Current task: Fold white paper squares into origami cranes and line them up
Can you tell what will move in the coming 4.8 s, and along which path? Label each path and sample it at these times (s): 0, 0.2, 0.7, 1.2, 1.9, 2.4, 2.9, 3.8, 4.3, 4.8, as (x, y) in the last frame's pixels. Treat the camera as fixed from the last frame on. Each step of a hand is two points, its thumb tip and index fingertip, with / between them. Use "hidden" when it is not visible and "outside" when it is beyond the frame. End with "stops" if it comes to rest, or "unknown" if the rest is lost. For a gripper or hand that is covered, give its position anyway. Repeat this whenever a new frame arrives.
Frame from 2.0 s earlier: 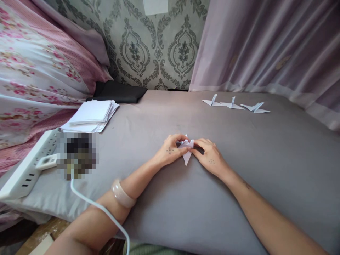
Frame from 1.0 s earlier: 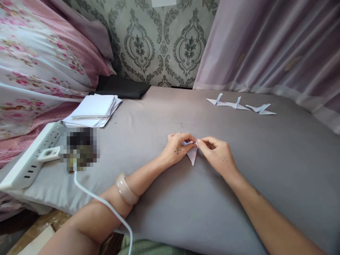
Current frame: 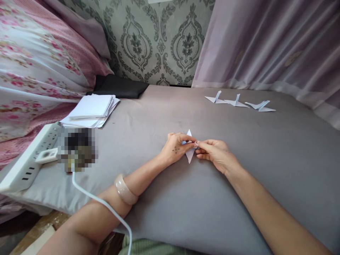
white origami crane: (190, 147) (190, 148) (190, 147) (192, 148) (194, 148) (193, 149) (191, 149) (197, 138) (192, 137) (189, 123)
left hand: (197, 144)/(198, 144) (197, 145)/(197, 143) (197, 144)/(197, 143) (198, 144)/(198, 144) (198, 144)/(198, 144) (198, 144)/(199, 145) (192, 134)/(188, 134) (184, 128)/(193, 135) (179, 124)/(187, 129) (171, 117)/(178, 124)
right hand: (196, 142)/(196, 145) (195, 142)/(197, 146) (196, 142)/(197, 146) (197, 143)/(198, 146) (202, 146)/(200, 143) (198, 144)/(198, 146) (205, 143)/(201, 140) (202, 145)/(197, 142) (192, 142)/(195, 142) (194, 126)/(194, 127)

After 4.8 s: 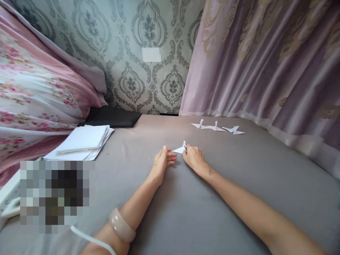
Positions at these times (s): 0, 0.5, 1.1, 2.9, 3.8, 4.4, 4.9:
white origami crane: (182, 149) (184, 124) hidden (187, 125) stops
right hand: (186, 151)/(186, 151) (182, 128)/(185, 127) unknown

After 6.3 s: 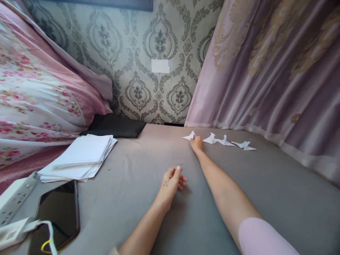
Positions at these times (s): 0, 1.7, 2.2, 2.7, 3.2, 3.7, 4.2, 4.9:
white paper square: (84, 150) (84, 150) (84, 150) (84, 150) (84, 150) (84, 150) (84, 150) (90, 146)
left hand: (181, 165)/(183, 171) (170, 171)/(171, 171) (174, 173)/(176, 174) (171, 173)/(173, 173) (140, 158)/(145, 156) (97, 146)/(95, 143) (92, 154)/(91, 149) (89, 145)/(87, 143)

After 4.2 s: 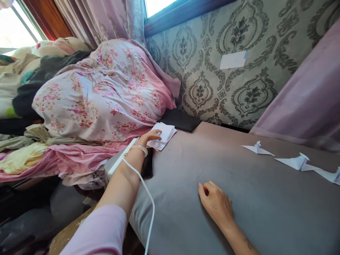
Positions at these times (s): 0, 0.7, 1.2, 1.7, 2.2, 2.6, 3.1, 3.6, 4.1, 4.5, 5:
white paper square: (163, 131) (163, 132) (223, 157) (241, 202) (238, 203) (240, 204) (234, 200) (240, 195) (252, 201) (259, 212) (242, 212)
left hand: (162, 137)/(162, 133) (162, 131)/(161, 129) (213, 155)/(213, 152) (241, 197)/(237, 194) (237, 199)/(232, 203) (228, 192)/(226, 198) (219, 191)/(217, 195) (222, 190)/(222, 193) (233, 195)/(231, 189) (235, 200)/(233, 198) (219, 203)/(229, 206)
right hand: (200, 185)/(204, 197) (200, 185)/(204, 197) (245, 171)/(227, 171) (257, 209)/(252, 209) (254, 212)/(252, 226) (252, 212)/(261, 235) (258, 214)/(253, 215) (265, 213)/(267, 205) (264, 215)/(261, 200) (271, 230)/(263, 217) (269, 242)/(249, 221)

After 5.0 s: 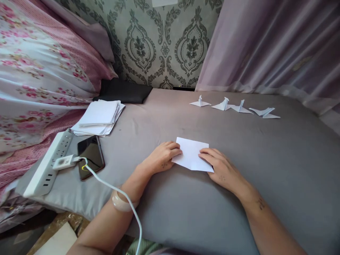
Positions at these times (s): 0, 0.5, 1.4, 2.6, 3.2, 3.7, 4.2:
left hand: (175, 157)/(183, 155) (180, 148)/(176, 156) (180, 151)/(176, 155) (178, 149)/(175, 155) (179, 152)/(187, 155) (173, 157)/(186, 158) (176, 163)/(182, 159)
right hand: (209, 164)/(197, 158) (207, 152)/(208, 163) (206, 155)/(208, 163) (206, 155)/(211, 164) (204, 157)/(192, 155) (202, 168)/(194, 158) (186, 171)/(183, 156)

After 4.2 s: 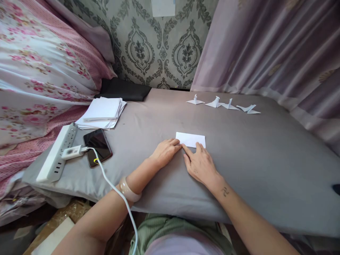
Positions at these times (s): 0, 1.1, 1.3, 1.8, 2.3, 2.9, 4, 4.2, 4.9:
left hand: (178, 150)/(183, 147) (171, 151)/(177, 148) (170, 149)/(177, 148) (186, 143)/(187, 144) (189, 141)/(187, 141) (193, 140)/(188, 142) (177, 141)/(179, 140) (174, 145)/(181, 142) (178, 141)/(179, 143)
right hand: (187, 155)/(184, 144) (206, 155)/(205, 150) (208, 147)/(205, 145) (195, 145)/(199, 138) (197, 142)/(202, 140) (189, 146)/(195, 142) (203, 143)/(198, 139) (205, 145)/(199, 142) (203, 143)/(202, 145)

